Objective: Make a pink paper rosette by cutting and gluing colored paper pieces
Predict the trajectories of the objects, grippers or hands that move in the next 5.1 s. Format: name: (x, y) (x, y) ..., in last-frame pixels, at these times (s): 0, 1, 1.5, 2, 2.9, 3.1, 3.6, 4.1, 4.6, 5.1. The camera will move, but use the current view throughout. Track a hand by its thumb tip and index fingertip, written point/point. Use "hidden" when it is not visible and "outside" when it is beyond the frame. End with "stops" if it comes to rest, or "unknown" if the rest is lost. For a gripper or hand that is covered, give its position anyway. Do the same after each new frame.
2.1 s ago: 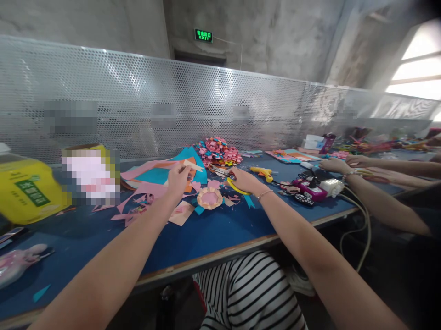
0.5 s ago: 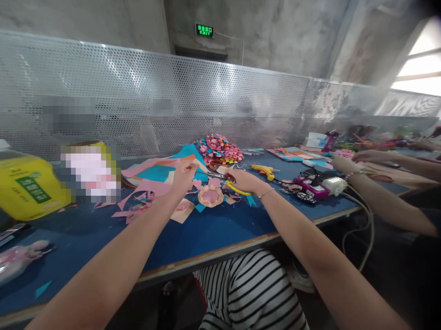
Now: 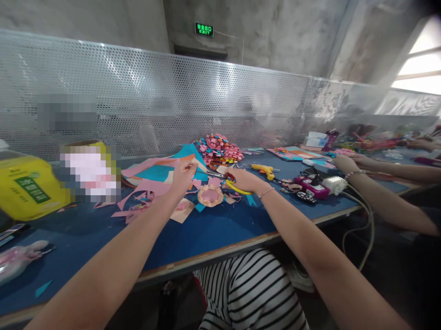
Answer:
scissors with red and yellow handles: (226, 180) (226, 179) (226, 179) (226, 179) (226, 179) (225, 179) (225, 180) (227, 184) (226, 190) (226, 190)
cream paper strip: (200, 165) (200, 165) (200, 165) (201, 165) (201, 165) (200, 165) (200, 165) (199, 165) (200, 169) (209, 178)
left hand: (196, 164)/(196, 171) (197, 164)/(197, 170) (197, 164)/(198, 170) (198, 164)/(199, 168) (197, 164)/(196, 168) (196, 162)/(195, 168) (194, 162)/(195, 166) (194, 164)/(194, 167) (198, 167)/(196, 167) (208, 174)/(208, 174)
right hand: (223, 185)/(223, 177) (223, 185)/(223, 175) (223, 186)/(223, 175) (222, 185)/(223, 175) (223, 184)/(225, 177) (224, 184)/(224, 177) (224, 188)/(224, 177) (226, 184)/(230, 176) (239, 167)/(238, 171) (241, 188)/(241, 186)

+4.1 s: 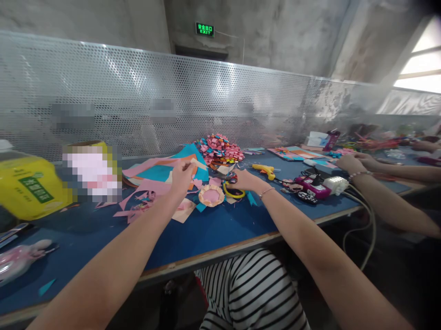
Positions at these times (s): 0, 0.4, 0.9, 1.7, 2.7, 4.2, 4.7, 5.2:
cream paper strip: (200, 165) (201, 169) (210, 178) (209, 177) (209, 177) (207, 175) (205, 172) hidden
blue paper ribbon strip: (252, 199) (252, 199) (252, 199) (252, 199) (267, 200) (246, 198) stops
left hand: (195, 164)/(195, 167) (199, 166)/(197, 167) (209, 174)/(209, 174) (209, 172)/(207, 174) (208, 171)/(207, 174) (206, 170)/(205, 172) (204, 167)/(205, 168) (221, 193)/(234, 196)
right hand: (227, 184)/(230, 176) (240, 167)/(239, 171) (242, 188)/(242, 186) unknown

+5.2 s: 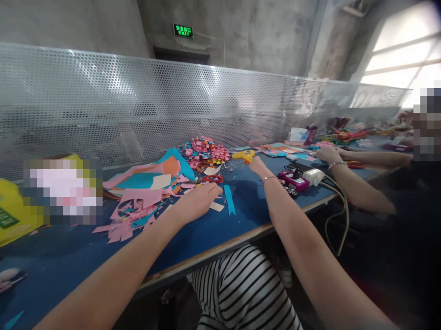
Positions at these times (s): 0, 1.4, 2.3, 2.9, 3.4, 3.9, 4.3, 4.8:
yellow hot glue gun: hidden (232, 185) (232, 184) (233, 180) (235, 175) (237, 169) (240, 165) (238, 178)
left hand: (207, 198)/(220, 198) (238, 235)/(230, 216) stops

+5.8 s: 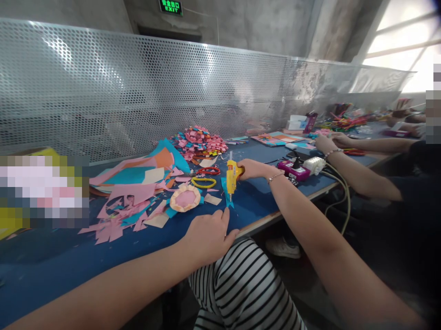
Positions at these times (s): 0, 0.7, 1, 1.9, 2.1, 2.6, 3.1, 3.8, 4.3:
yellow hot glue gun: (232, 175) (233, 171) (233, 169) (234, 165) (234, 163) (235, 162) (234, 159) (229, 162) (245, 163)
right hand: (239, 179)/(239, 176) (240, 175)/(244, 171) (240, 172)/(244, 169) (241, 168)/(241, 165) (242, 166)/(241, 163) (242, 165)/(241, 161) (241, 164)/(242, 159) (238, 161)/(233, 157) (251, 157)/(256, 156)

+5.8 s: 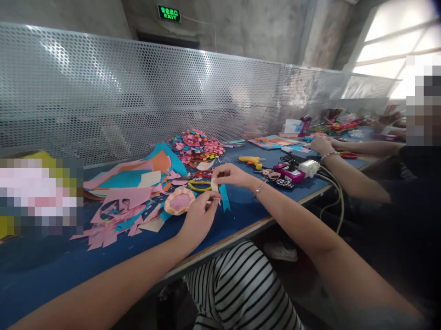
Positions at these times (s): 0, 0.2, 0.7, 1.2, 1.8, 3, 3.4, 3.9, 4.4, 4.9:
cream paper strip: (214, 187) (216, 190) (224, 194) (224, 196) stops
left hand: (216, 199)/(221, 199) (217, 207)/(225, 197) (223, 221)/(229, 216) (226, 225)/(226, 214) stops
right hand: (212, 183)/(215, 184) (212, 185)/(214, 184) (223, 187)/(222, 185) (224, 190)/(224, 187) stops

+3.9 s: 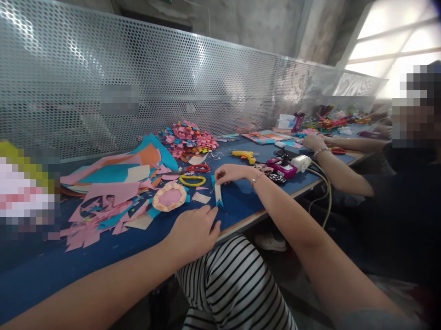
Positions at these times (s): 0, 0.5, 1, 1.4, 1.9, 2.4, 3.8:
right hand: (217, 185)/(219, 184) (218, 185)/(218, 185) (218, 187)/(219, 182) (217, 187)/(219, 181) (215, 189)/(218, 181) (217, 174)/(215, 171) (220, 172)/(218, 174)

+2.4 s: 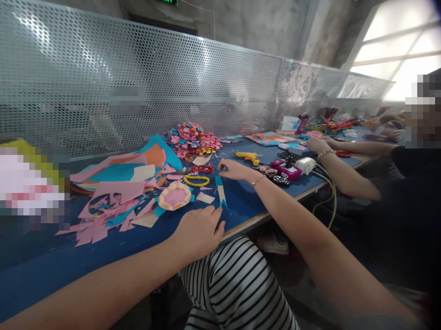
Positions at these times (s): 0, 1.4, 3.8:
left hand: (222, 222)/(221, 209) (197, 188)/(200, 188) (187, 174)/(185, 178)
right hand: (221, 175)/(219, 172) (224, 173)/(222, 175) (249, 160)/(253, 157)

